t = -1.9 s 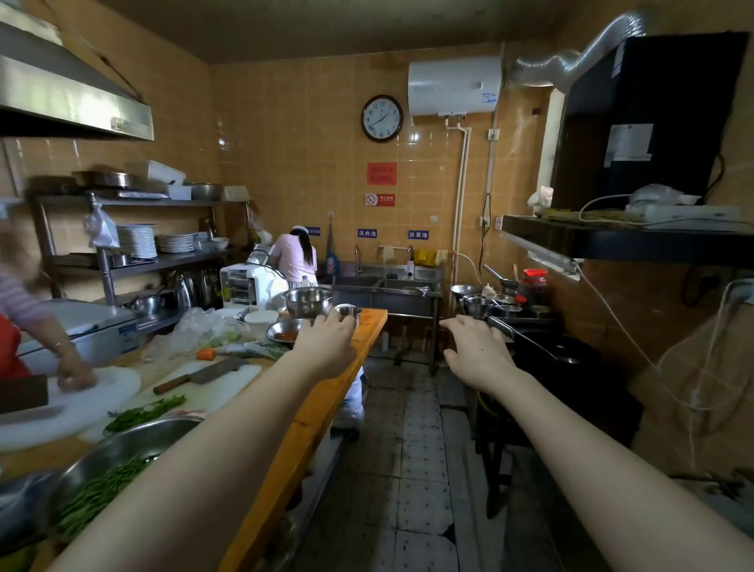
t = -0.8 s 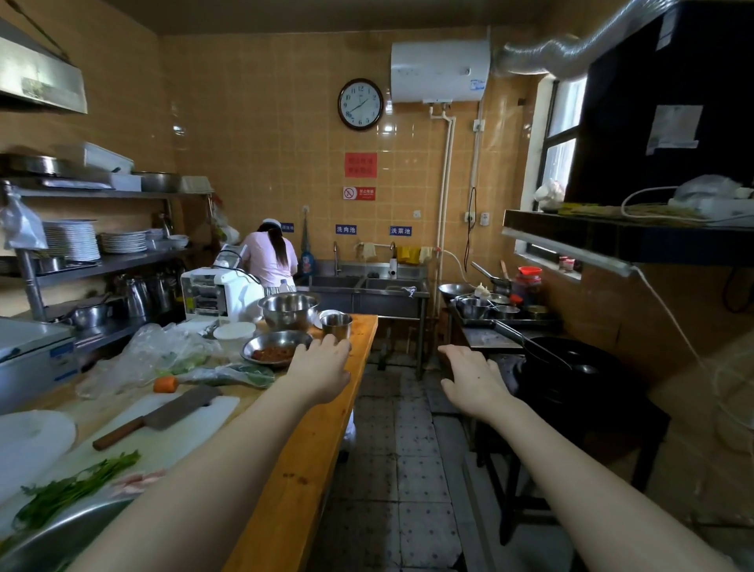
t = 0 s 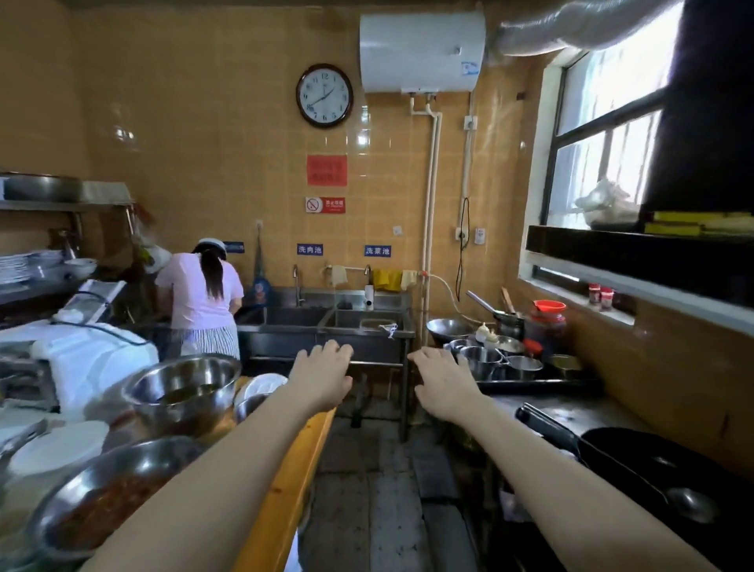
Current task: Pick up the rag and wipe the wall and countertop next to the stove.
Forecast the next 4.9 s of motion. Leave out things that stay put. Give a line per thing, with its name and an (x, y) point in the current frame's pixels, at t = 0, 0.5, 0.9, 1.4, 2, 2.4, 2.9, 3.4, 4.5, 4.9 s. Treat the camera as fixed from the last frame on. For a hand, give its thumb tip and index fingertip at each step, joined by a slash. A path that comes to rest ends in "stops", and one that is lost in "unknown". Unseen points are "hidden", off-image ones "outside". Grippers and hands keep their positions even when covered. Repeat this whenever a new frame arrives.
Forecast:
grey rag: (390, 328) (390, 328) (390, 328) (390, 328) (390, 328) (390, 328) (390, 328) (385, 325) (454, 304) (498, 313)
left hand: (351, 374)/(351, 351) (356, 324)/(357, 312) (354, 317)/(355, 310) (366, 308)/(366, 304) (371, 302)/(370, 299) (367, 303)/(366, 301) (364, 319)/(364, 318) (365, 319)/(366, 318) (432, 304)/(436, 301) (476, 305)/(481, 303)
right hand: (420, 382)/(411, 351) (413, 341)/(405, 324) (403, 327)/(398, 313) (408, 311)/(405, 301) (407, 305)/(404, 297) (399, 308)/(397, 303) (388, 320)/(388, 317) (387, 328)/(384, 324) (459, 305)/(455, 302) (502, 310)/(500, 307)

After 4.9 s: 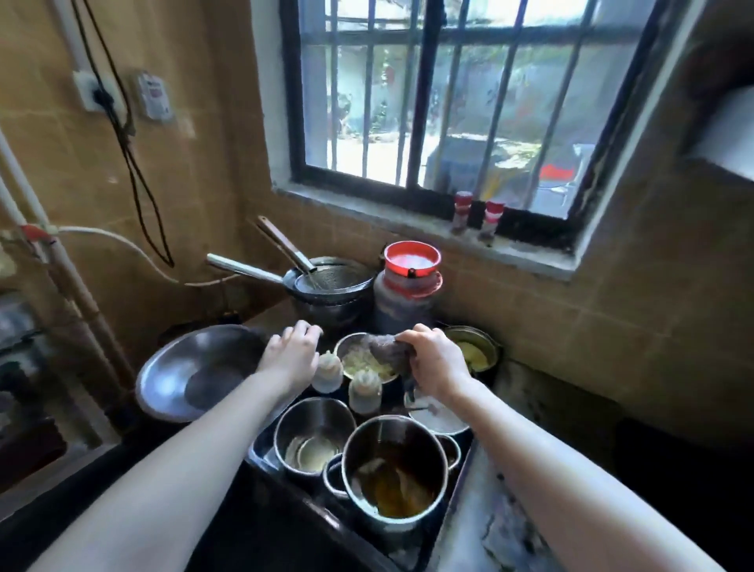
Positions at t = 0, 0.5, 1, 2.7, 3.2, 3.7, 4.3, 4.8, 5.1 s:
grey rag: (390, 351) (587, 397) outside outside (720, 270) outside outside outside outside
left hand: (316, 350)/(317, 331) (478, 359)/(482, 342) (646, 409)/(640, 386) (611, 358)/(610, 347) (620, 348)/(620, 335) (613, 355)/(608, 341) (680, 379)/(671, 356) outside outside
right hand: (415, 351)/(393, 336) (629, 411)/(596, 384) outside outside (726, 293)/(701, 277) outside outside outside outside

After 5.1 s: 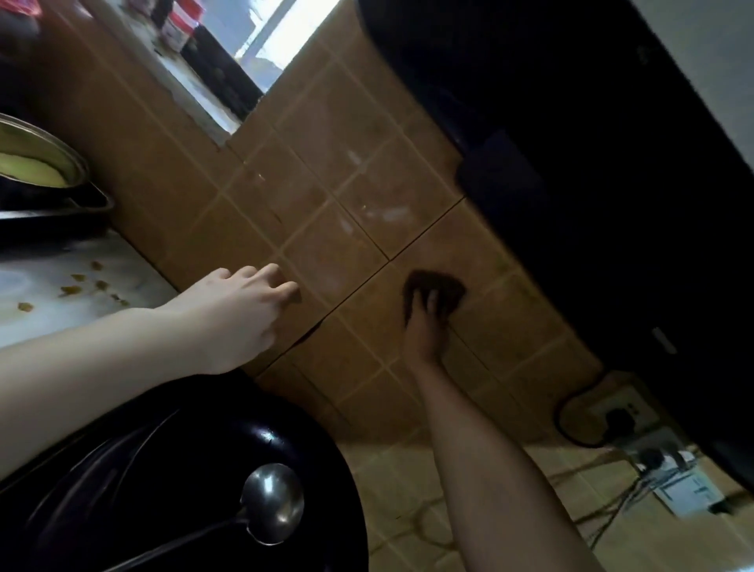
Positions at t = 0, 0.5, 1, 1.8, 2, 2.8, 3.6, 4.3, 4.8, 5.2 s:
grey rag: (431, 292) (459, 334) (485, 358) (339, 262) (307, 233) (333, 321) (415, 392) (467, 366) (426, 321) (341, 269)
left hand: (288, 319)/(308, 284) (338, 360)/(353, 326) (351, 367)/(363, 332) (180, 272)/(195, 251) (139, 248)/(152, 227) (180, 289)/(190, 267) (297, 368)/(307, 339) (317, 370)/(330, 339) (260, 326)/(276, 297) (136, 261)/(150, 244)
right hand: (418, 318)/(421, 288) (454, 370)/(449, 331) (479, 398)/(475, 355) (347, 291)/(331, 264) (313, 262)/(300, 235) (341, 345)/(325, 325) (432, 425)/(406, 394) (477, 405)/(462, 362) (434, 352)/(420, 317) (350, 291)/(334, 269)

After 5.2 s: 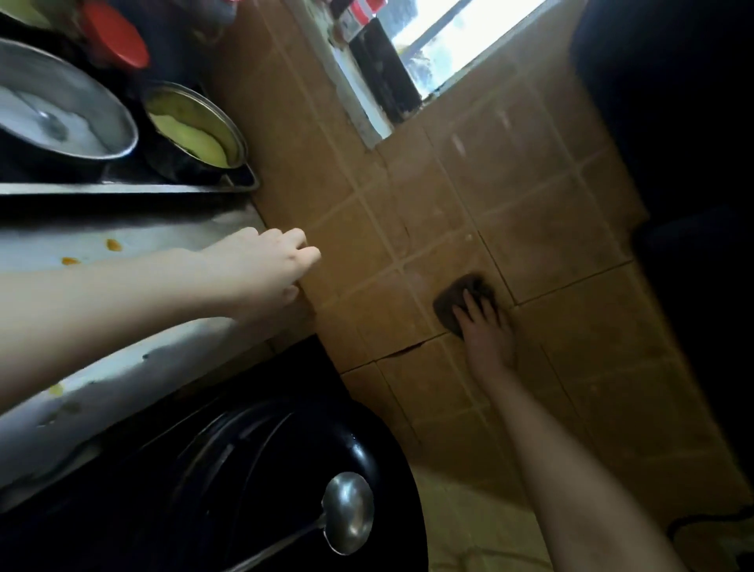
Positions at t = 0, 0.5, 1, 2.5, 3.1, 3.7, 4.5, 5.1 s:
grey rag: (463, 302) (407, 268) (393, 353) (522, 447) (615, 360) (508, 290) (432, 304) (501, 236)
left hand: (300, 277)/(312, 259) (260, 253)/(272, 237) (282, 319)/(297, 302) (413, 411)/(427, 380) (456, 364)/(473, 326) (341, 303)/(358, 276) (299, 237)/(319, 219) (283, 201)/(306, 186)
right hand: (468, 328)/(455, 300) (408, 293)/(399, 269) (397, 377)/(386, 354) (528, 482)/(514, 441) (610, 394)/(619, 349) (507, 322)/(502, 286) (439, 327)/(429, 300) (484, 275)/(495, 236)

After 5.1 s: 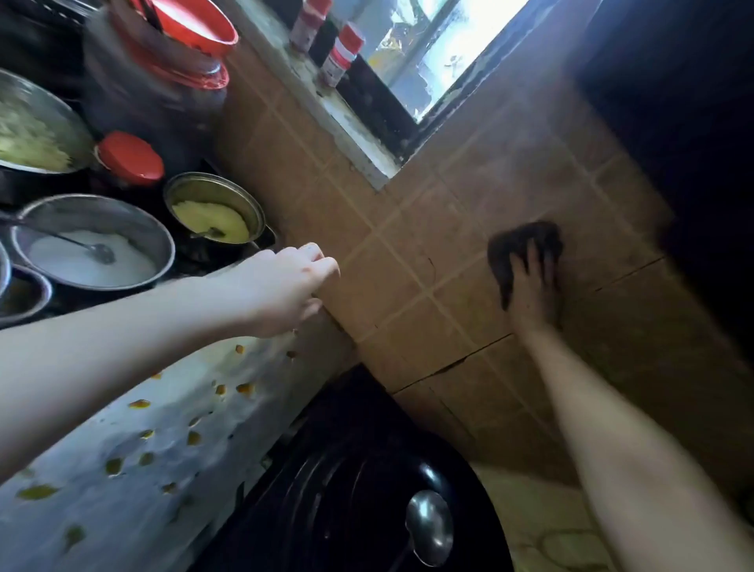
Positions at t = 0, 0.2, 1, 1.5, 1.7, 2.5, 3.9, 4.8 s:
grey rag: (523, 251) (514, 265) (511, 374) (551, 546) outside outside outside outside
left hand: (323, 294)/(337, 270) (294, 291)/(308, 267) (373, 397)/(380, 369) (441, 493)/(455, 456) (495, 549)/(511, 512) outside outside outside
right hand: (514, 292)/(517, 251) (518, 302)/(515, 275) (528, 410)/(511, 380) outside/(555, 541) outside outside outside outside

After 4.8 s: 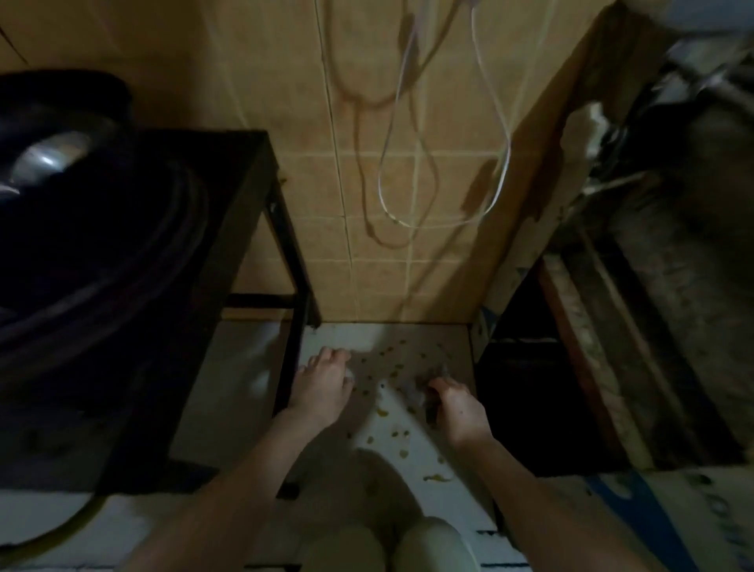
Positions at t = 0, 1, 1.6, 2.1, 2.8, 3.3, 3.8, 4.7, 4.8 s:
grey rag: (423, 394) (368, 356) (364, 346) (440, 345) (374, 370) (449, 372) (400, 380) (432, 397) (447, 403)
left hand: (347, 374)/(351, 352) (340, 384)/(343, 373) (331, 389)/(330, 377) (340, 388)/(341, 375) (341, 391)/(343, 381) (343, 391)/(347, 379) (333, 391)/(336, 378) (338, 408)/(342, 394) (343, 417)/(348, 404)
right hand: (441, 408)/(427, 390) (376, 361)/(370, 352) (368, 358)/(361, 349) (438, 350)/(439, 340) (381, 383)/(373, 367) (449, 379)/(447, 369) (402, 390)/(397, 375) (438, 408)/(433, 395) (452, 417)/(447, 401)

